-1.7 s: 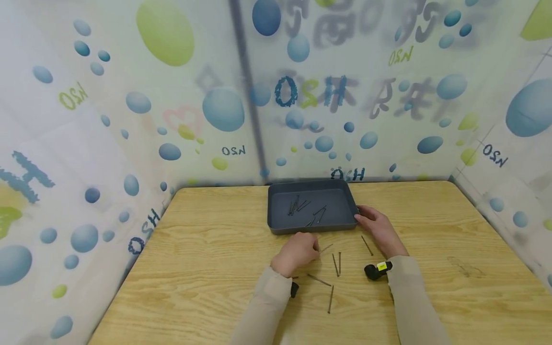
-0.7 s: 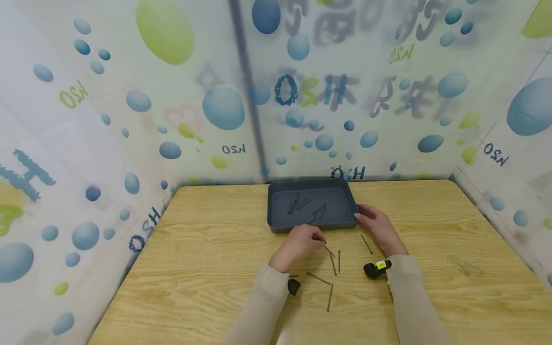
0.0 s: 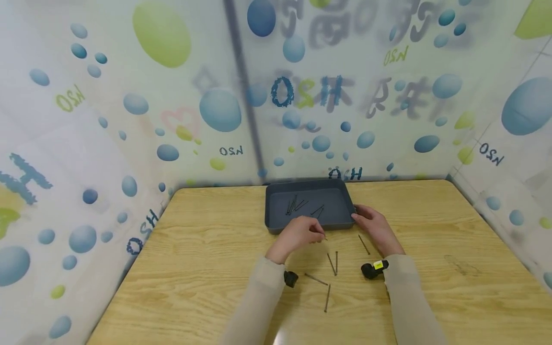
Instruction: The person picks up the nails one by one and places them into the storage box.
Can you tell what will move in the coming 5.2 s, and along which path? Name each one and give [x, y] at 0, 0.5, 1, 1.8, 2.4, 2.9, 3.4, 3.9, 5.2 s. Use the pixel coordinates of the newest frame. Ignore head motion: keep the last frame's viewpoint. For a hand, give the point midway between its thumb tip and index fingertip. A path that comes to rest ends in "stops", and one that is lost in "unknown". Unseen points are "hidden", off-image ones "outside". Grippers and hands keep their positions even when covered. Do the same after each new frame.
dark metal nail: [324, 238] [319, 220] [313, 204] hidden hidden hidden hidden hidden hidden
left hand: [319, 238] [314, 220] [305, 201] [311, 201] [313, 211] [319, 212] [319, 217] [323, 219] [341, 230]

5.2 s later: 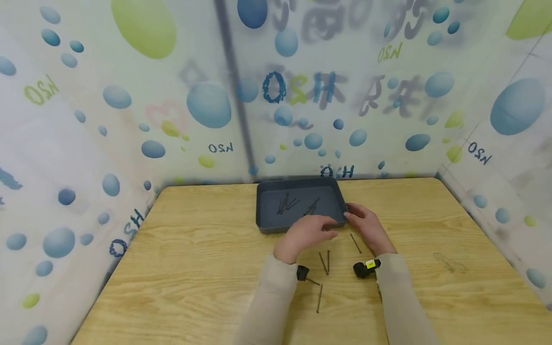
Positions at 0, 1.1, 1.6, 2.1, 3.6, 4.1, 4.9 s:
dark metal nail: [319, 298] hidden [327, 303] [338, 300] [355, 276] stops
left hand: [334, 229] [350, 251] [354, 256] [353, 261] [341, 258] stops

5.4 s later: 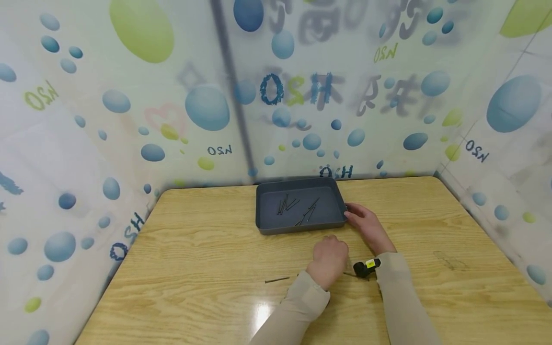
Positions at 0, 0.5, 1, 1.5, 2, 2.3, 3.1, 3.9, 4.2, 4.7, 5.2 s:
dark metal nail: hidden hidden hidden hidden [341, 248] [340, 247] [331, 251] [325, 243] [332, 244] [329, 238] [318, 229]
left hand: [336, 256] [338, 251] [336, 255] [344, 256] [338, 244] [336, 239] [332, 240] [332, 234] [332, 235] [328, 234] [316, 224]

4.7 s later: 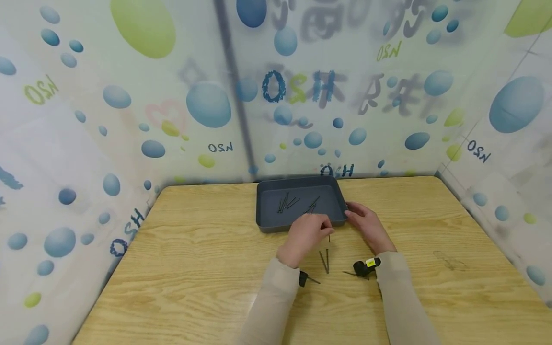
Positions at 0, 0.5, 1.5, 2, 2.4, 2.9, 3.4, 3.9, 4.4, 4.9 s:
dark metal nail: [329, 237] [319, 228] [300, 211] [302, 201] hidden hidden hidden hidden hidden hidden
left hand: [328, 232] [317, 223] [289, 210] [291, 201] [301, 203] [303, 207] [303, 208] [304, 208] [323, 227] [329, 251]

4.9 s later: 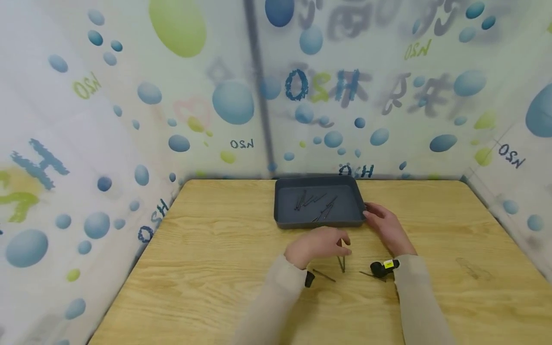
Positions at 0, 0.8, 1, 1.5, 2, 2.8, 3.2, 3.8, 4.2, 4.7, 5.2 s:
dark metal nail: [340, 263] hidden hidden hidden hidden hidden hidden hidden [327, 261] [320, 259] [314, 244]
left hand: [346, 250] [352, 266] [353, 269] [351, 269] [351, 270] [353, 264] [361, 272] [362, 269] [360, 271] [356, 281] [355, 272]

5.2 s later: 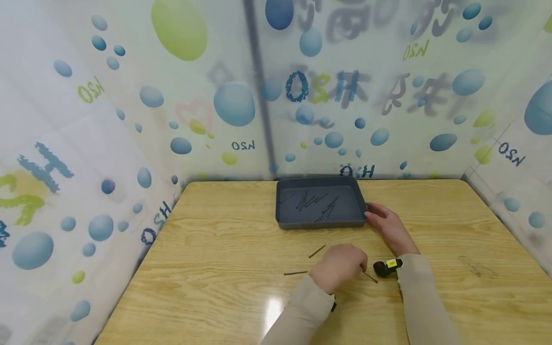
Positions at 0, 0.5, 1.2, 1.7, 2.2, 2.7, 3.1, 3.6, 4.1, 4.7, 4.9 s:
dark metal nail: [369, 276] [360, 261] [361, 239] [350, 220] [349, 212] hidden hidden hidden hidden hidden hidden
left hand: [358, 271] [353, 257] [353, 234] [341, 219] [341, 209] [339, 205] [336, 209] [337, 216] [347, 218] stops

